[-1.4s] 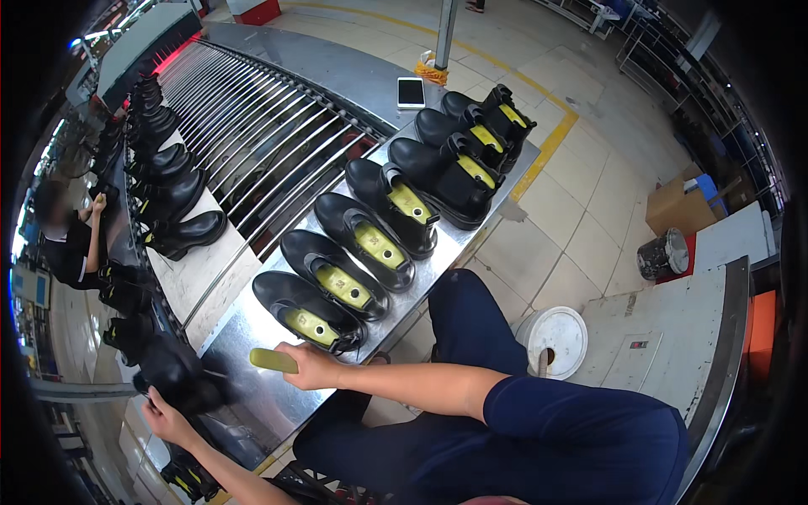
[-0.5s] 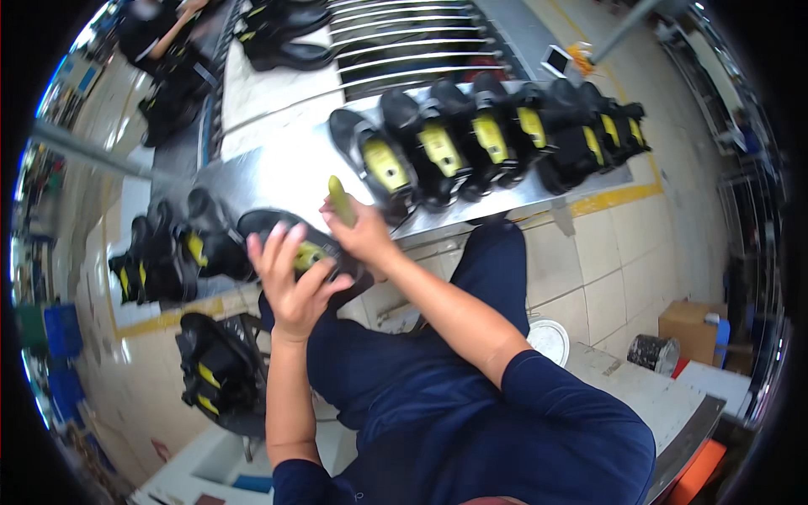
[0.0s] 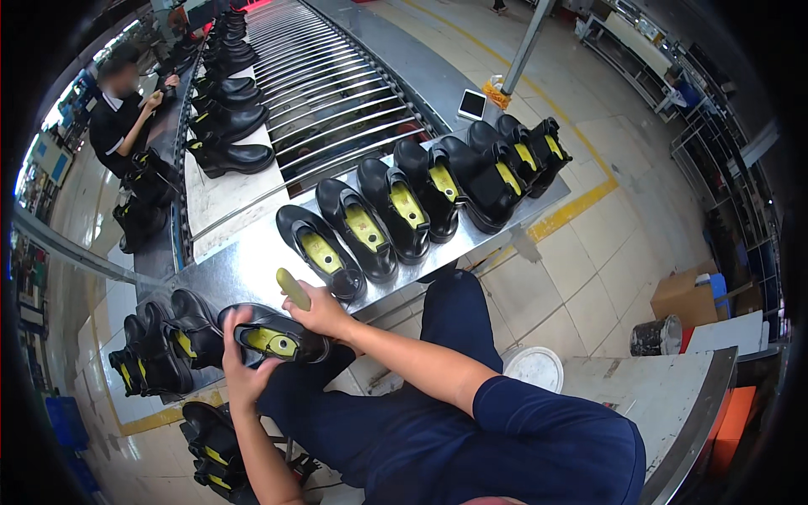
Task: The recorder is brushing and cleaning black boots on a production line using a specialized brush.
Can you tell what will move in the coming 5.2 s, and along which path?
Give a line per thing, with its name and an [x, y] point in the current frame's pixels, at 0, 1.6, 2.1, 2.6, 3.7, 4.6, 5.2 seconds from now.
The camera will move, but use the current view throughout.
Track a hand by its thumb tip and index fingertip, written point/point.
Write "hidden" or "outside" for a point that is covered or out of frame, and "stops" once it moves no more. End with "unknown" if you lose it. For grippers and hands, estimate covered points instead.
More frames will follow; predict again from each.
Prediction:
yellow-green stick tool: [294, 290] [269, 293] [255, 301] [221, 308] [274, 288] [280, 276] [332, 315]
black ankle boot with yellow last: [275, 336] [271, 391] [284, 391] [289, 390] [268, 382] [261, 360] [264, 327]
left hand: [281, 356]/[226, 317] [301, 405]/[250, 390] [300, 403]/[260, 382] [283, 397]/[264, 389] [292, 386]/[240, 375] [274, 360]/[224, 359] [233, 283]/[207, 279]
right hand: [286, 305]/[290, 297] [251, 281]/[249, 294] [239, 298]/[244, 309] [213, 320]/[222, 324] [257, 289]/[257, 309] [251, 280]/[258, 292] [302, 327]/[304, 327]

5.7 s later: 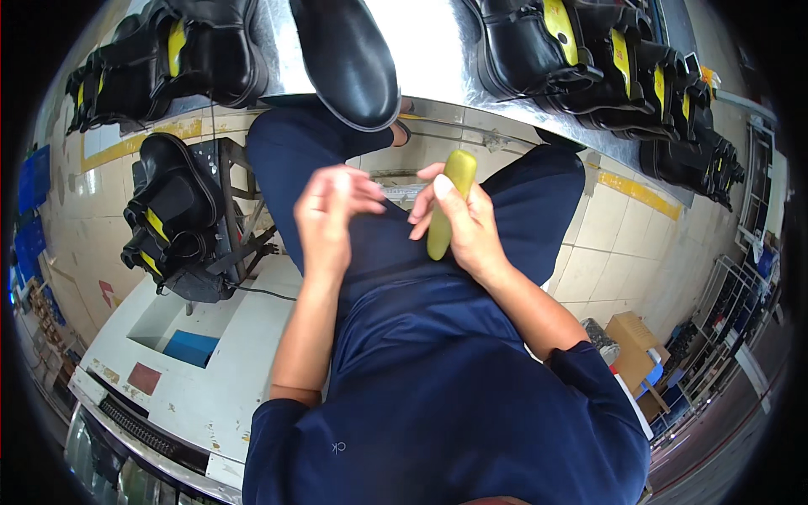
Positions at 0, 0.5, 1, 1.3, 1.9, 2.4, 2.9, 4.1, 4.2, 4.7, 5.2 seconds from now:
yellow-green stick tool: [449, 202] [336, 181] [279, 169] [290, 133] [396, 112] [380, 116] [381, 121] [502, 209] [484, 194] [446, 195] [336, 95]
black ankle boot with yellow last: [343, 53] [343, 53] [401, 24] [416, 31] [717, 230] outside outside outside outside hidden hidden
black ankle boot with yellow last: [212, 53] [212, 53] [212, 53] [212, 53] [212, 53] [212, 53] [212, 53] [212, 53] [212, 53] [212, 53] [232, 39]
left hand: [336, 177]/[356, 171] [344, 195]/[346, 166] [305, 161]/[305, 152] [290, 134]/[309, 109] [407, 126]/[399, 133] [392, 113]/[382, 122] [404, 129]/[397, 132] [527, 500]/[554, 499] outside/[554, 504] [247, 438]/[300, 386] [140, 26]/[199, 4]
right hand: [441, 180]/[422, 176] [383, 79]/[409, 38] [390, 32]/[411, 10] [405, 35]/[425, 18] [687, 295]/[724, 235] [587, 498]/[584, 501] outside [482, 215]/[500, 202] [464, 208]/[483, 191] [434, 211]/[424, 180] [294, 91]/[304, 65]

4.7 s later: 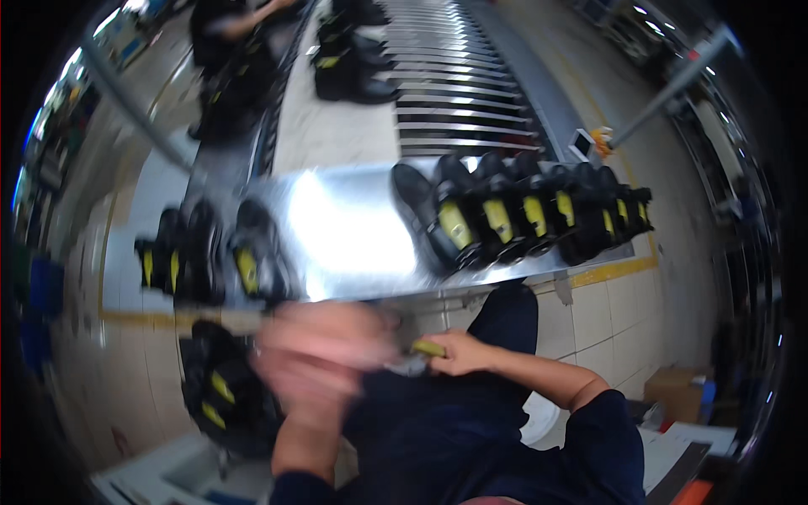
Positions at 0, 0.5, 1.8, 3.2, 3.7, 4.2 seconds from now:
yellow-green stick tool: [432, 350] [345, 299] [379, 259] [362, 234] [367, 224] [350, 204]
black ankle boot with yellow last: [260, 252] [267, 258] [326, 348] [306, 338] [284, 344] [308, 291]
left hand: [347, 420]/[368, 391] [206, 234]/[243, 229] [321, 359]/[306, 347] [324, 356]/[287, 319] [305, 355]/[276, 335] [324, 292]/[293, 281]
right hand: [427, 363]/[415, 344] [320, 300]/[319, 280] [357, 253]/[352, 247] [353, 221]/[339, 232] [351, 209]/[341, 221] [329, 192]/[331, 201]

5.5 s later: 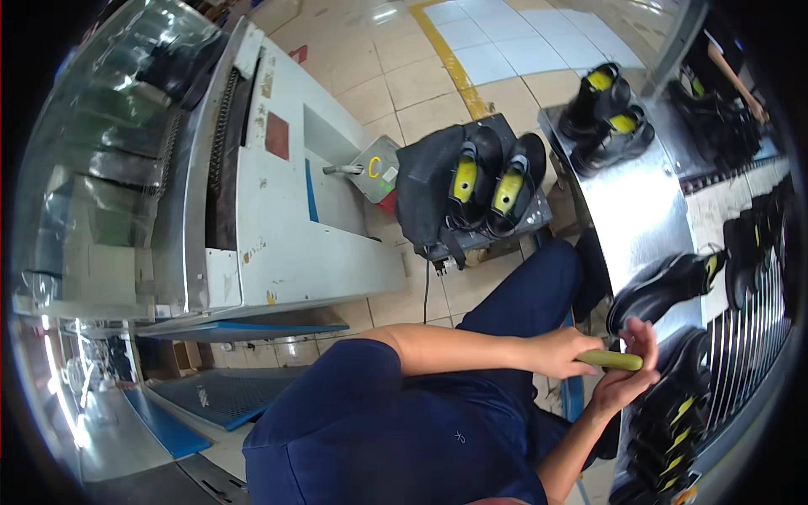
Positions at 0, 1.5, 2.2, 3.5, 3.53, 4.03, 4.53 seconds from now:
yellow-green stick tool: [609, 360] [700, 390] [646, 302] [631, 321] [632, 323] [634, 332] [640, 349]
black ankle boot with yellow last: [665, 288] [711, 314] [208, 58] [189, 70] [195, 67] [180, 87] [187, 85]
left hand: [586, 379]/[594, 363] [673, 353]/[683, 284] [179, 65]/[177, 75] [174, 63]/[163, 92] [179, 59]/[168, 88] [149, 101]/[158, 111] [181, 100]/[162, 122]
right hand: [655, 367]/[656, 331] [696, 373]/[705, 321] [624, 274]/[623, 260] [637, 290]/[631, 283] [638, 289]/[632, 283] [644, 299]/[636, 293] [656, 314]/[651, 309]

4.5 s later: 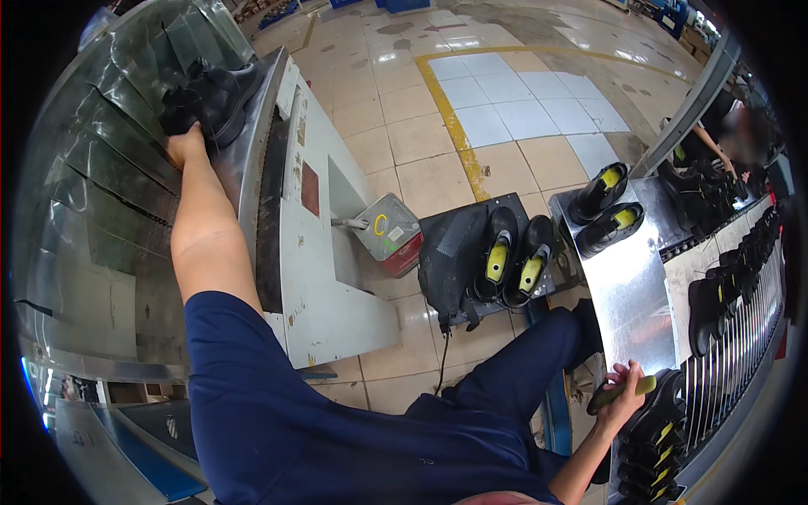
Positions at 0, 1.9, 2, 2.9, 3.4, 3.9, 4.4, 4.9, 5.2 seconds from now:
yellow-green stick tool: [624, 393] [635, 372] [636, 368] [643, 351] [644, 344] [646, 345] [658, 352] [677, 333] [674, 336]
black ankle boot with yellow last: [704, 313] [704, 313] [704, 313] [696, 314] [699, 316] [625, 324] [605, 323] [588, 316] [589, 320]
left hand: [195, 125]/[169, 144] [261, 43]/[266, 53] [259, 40]/[263, 49] [697, 296]/[700, 280] [691, 289]/[691, 271] [584, 314]/[587, 287] [572, 333]/[575, 303] [553, 337]/[567, 305] [559, 342]/[570, 308]
right hand: [637, 365]/[631, 362] [628, 374]/[639, 367] [630, 370]/[641, 363] [643, 361]/[649, 358] [643, 357]/[647, 355] [642, 357]/[648, 354] [656, 349]/[661, 349] [690, 318]/[679, 315] [683, 319]/[671, 322]

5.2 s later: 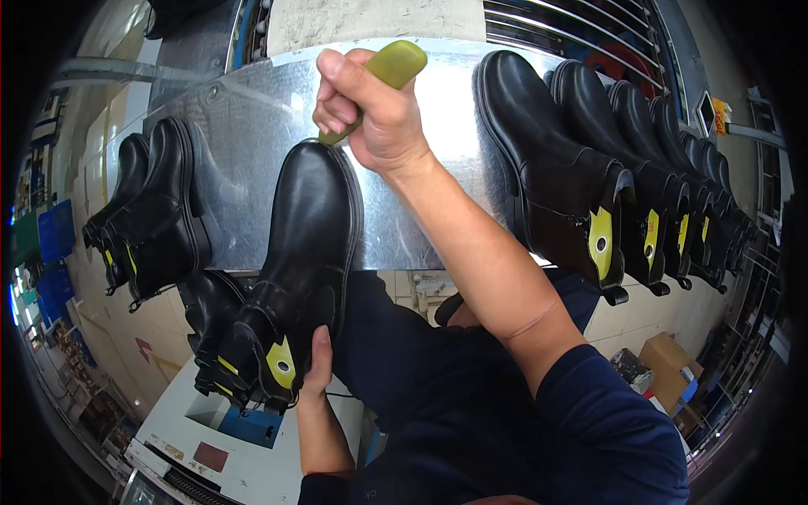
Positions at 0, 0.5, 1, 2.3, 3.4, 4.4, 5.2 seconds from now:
yellow-green stick tool: [372, 91] [413, 201] [446, 194] [452, 154] [399, 154] [463, 152] [471, 156]
black ankle boot with yellow last: [300, 271] [303, 267] [346, 292] [362, 265] [367, 306] [335, 289] [384, 300]
left hand: [321, 333]/[275, 306] [342, 293]/[309, 274] [314, 304]/[259, 218] [338, 276]/[282, 238] [336, 314]/[330, 298] [347, 325]/[318, 286] [374, 315]/[365, 293]
right hand: [326, 63]/[330, 97] [386, 163]/[374, 192] [417, 162]/[404, 169] [418, 127]/[418, 125] [344, 158]/[318, 159] [459, 99]/[427, 136] [481, 119]/[450, 159]

